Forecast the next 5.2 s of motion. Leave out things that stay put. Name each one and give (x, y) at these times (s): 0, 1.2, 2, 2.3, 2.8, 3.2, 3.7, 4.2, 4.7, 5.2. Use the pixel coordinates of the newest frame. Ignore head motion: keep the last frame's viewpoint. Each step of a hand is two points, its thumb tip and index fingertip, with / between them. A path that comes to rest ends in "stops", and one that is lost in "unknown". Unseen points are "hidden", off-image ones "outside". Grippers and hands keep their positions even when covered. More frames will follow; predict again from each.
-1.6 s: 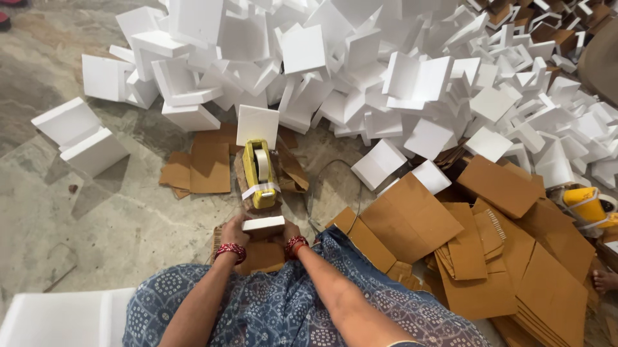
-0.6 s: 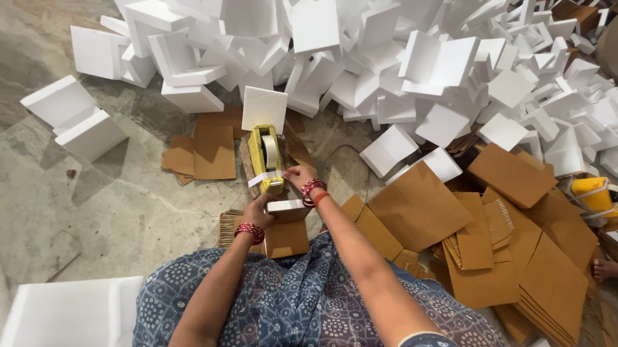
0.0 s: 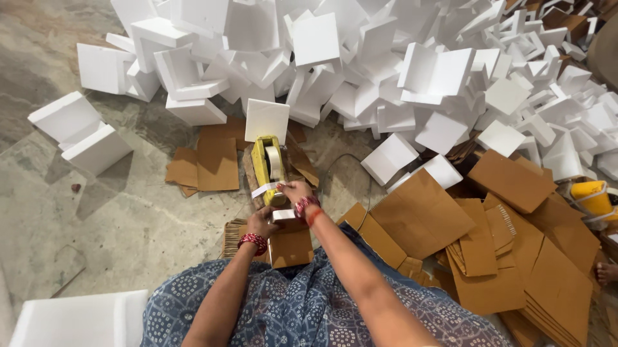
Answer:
white foam corner piece covered with brown cardboard: (288, 228) (289, 224) (282, 230) (280, 234) (280, 233) (284, 231) (301, 204) (287, 169) (281, 214) (277, 217)
left hand: (281, 225)/(276, 211) (278, 226)/(278, 212) (278, 229)/(274, 219) (279, 229)/(270, 219) (266, 225)/(271, 216) (278, 229)/(271, 214) (284, 219)/(277, 204) (266, 190)/(257, 182) (277, 213)/(281, 195) (279, 215)/(279, 201)
right hand: (278, 186)/(282, 192) (280, 230)/(277, 225) (273, 199)/(277, 203) (271, 213)/(278, 211) (275, 210)/(283, 205) (291, 228)/(290, 216) (320, 204)/(334, 194) (327, 199)/(344, 188) (322, 297)/(320, 293) (270, 273)/(259, 267)

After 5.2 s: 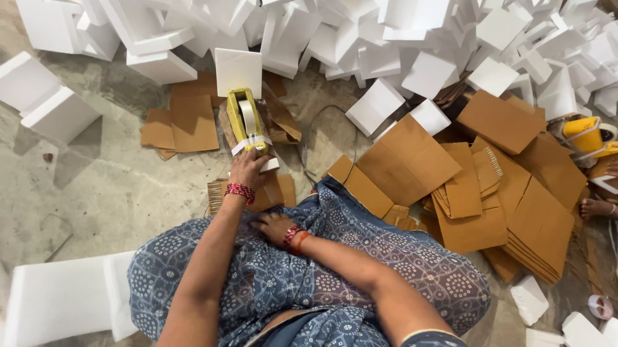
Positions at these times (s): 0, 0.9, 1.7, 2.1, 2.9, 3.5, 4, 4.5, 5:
white foam corner piece covered with brown cardboard: (267, 174) (265, 173) (266, 173) (267, 174) (269, 176) (271, 178) (276, 187) (279, 187) (275, 176)
left hand: (269, 172)/(268, 159) (252, 170)/(266, 152) (252, 177)/(268, 159) (254, 175)/(265, 161) (255, 178)/(266, 163) (264, 184)/(267, 166) (265, 188)/(272, 176) (265, 187)/(273, 173) (263, 178)/(270, 164)
right hand: (265, 229)/(254, 225) (310, 245)/(313, 243) (319, 182)/(319, 183) (305, 177)/(304, 174) (282, 162)/(281, 162) (293, 164)/(296, 149) (280, 185)/(276, 173) (264, 142)/(270, 148) (292, 180)/(292, 183)

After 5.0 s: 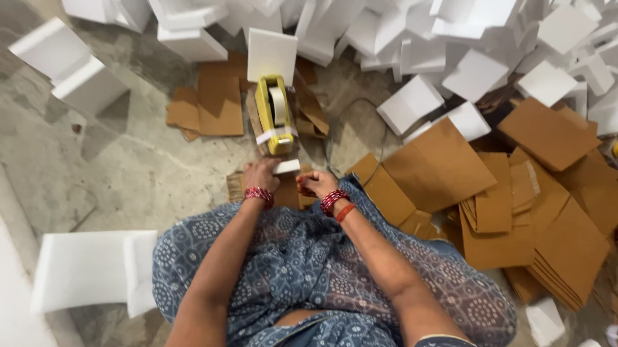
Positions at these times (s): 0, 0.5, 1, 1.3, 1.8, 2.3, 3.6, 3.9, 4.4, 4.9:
white foam corner piece covered with brown cardboard: (285, 175) (281, 182) (277, 184) (278, 186) (279, 184) (285, 189) (295, 179) (293, 178) (293, 181) (291, 191)
left hand: (272, 177)/(280, 163) (268, 182)/(277, 168) (263, 186)/(273, 172) (263, 187)/(273, 173) (270, 185)/(277, 175) (275, 183)/(281, 175) (278, 175)/(276, 164) (279, 179)/(281, 166) (285, 183)/(280, 171) (286, 190)/(280, 177)
right hand: (302, 181)/(301, 183) (288, 183)/(298, 180) (291, 154)/(290, 154) (273, 150)/(274, 155) (295, 183)/(294, 176) (287, 188)/(291, 165) (289, 195)/(288, 198) (280, 186)/(278, 184) (292, 185)/(291, 184) (279, 154)/(280, 158)

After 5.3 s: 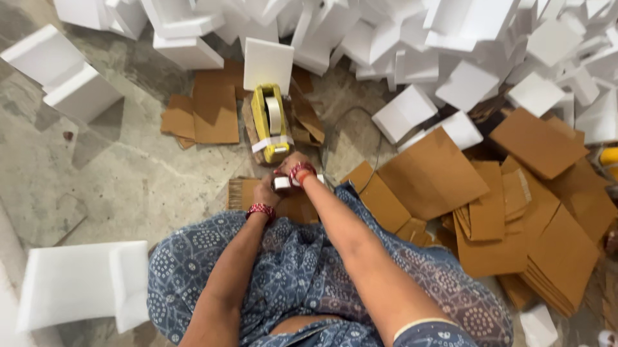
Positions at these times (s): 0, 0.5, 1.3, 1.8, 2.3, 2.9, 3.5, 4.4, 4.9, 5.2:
white foam corner piece covered with brown cardboard: (291, 191) (289, 200) (287, 202) (297, 188) (293, 182) (300, 184) (301, 186) (302, 216) (292, 210) (302, 216)
left hand: (286, 190)/(277, 180) (282, 196)/(280, 177) (285, 203)/(280, 193) (277, 193)/(275, 181) (275, 188)/(273, 180) (279, 188)/(276, 181) (282, 194)/(281, 185) (278, 210)/(287, 193) (293, 231)/(299, 220) (301, 238)/(306, 230)
right hand: (277, 171)/(283, 171) (287, 182)/(292, 181) (288, 192)/(285, 186) (320, 202)/(318, 176) (272, 139)/(279, 142) (300, 204)/(299, 199) (281, 206)/(285, 199) (284, 175)/(283, 174) (292, 202)/(296, 197) (304, 192)/(314, 171)

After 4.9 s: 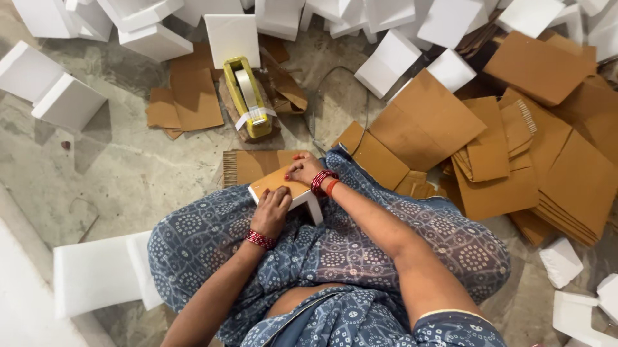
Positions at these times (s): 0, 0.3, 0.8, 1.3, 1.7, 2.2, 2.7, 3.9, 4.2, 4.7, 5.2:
white foam corner piece covered with brown cardboard: (283, 188) (289, 193) (298, 194) (276, 157) (257, 157) (317, 242) hidden hidden hidden hidden hidden
white L-shaped foam corner piece: (387, 64) (387, 64) (387, 64) (387, 64) (387, 64) (387, 64) (387, 64) (387, 64) (387, 64) (391, 53) (362, 47)
left hand: (283, 208)/(289, 198) (291, 215)/(295, 206) (298, 218)/(303, 209) (262, 183)/(252, 172) (247, 184)/(233, 174) (204, 180)/(228, 175) (295, 205)/(289, 199) (286, 224)/(277, 225) (287, 206)/(281, 204) (302, 193)/(313, 178) (314, 195)/(322, 183)
right hand: (285, 180)/(289, 174) (296, 169)/(302, 146) (303, 171)/(313, 144) (295, 188)/(273, 171) (333, 182)/(321, 169) (335, 216)/(316, 196) (559, 136)/(565, 123) (410, 215)/(404, 211) (383, 104)/(381, 90) (399, 57)/(423, 26) (392, 48)/(394, 34)

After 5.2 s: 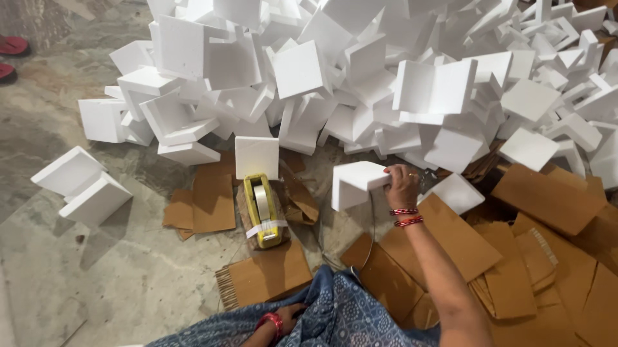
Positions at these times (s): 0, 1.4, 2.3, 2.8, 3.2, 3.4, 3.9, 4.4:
white L-shaped foam corner piece: (357, 181) (298, 269) (266, 272) (268, 269) (268, 268) (262, 268) (256, 273) (249, 277)
brown cardboard strip: (268, 273) (268, 273) (268, 273) (268, 273) (268, 273) (268, 273) (245, 276) (246, 267)
left hand: (300, 319)/(310, 305) (205, 278)/(206, 264) (213, 281)/(213, 279) (175, 262)/(171, 255) (226, 273)/(215, 263) (218, 279)/(218, 269) (218, 287)/(217, 275) (247, 281)/(247, 272)
right hand: (385, 183)/(387, 173) (285, 271)/(304, 240) (267, 275)/(277, 254) (270, 275)/(279, 256) (270, 273)/(280, 254) (266, 273)/(277, 253) (256, 274)/(270, 255) (237, 295)/(244, 270)

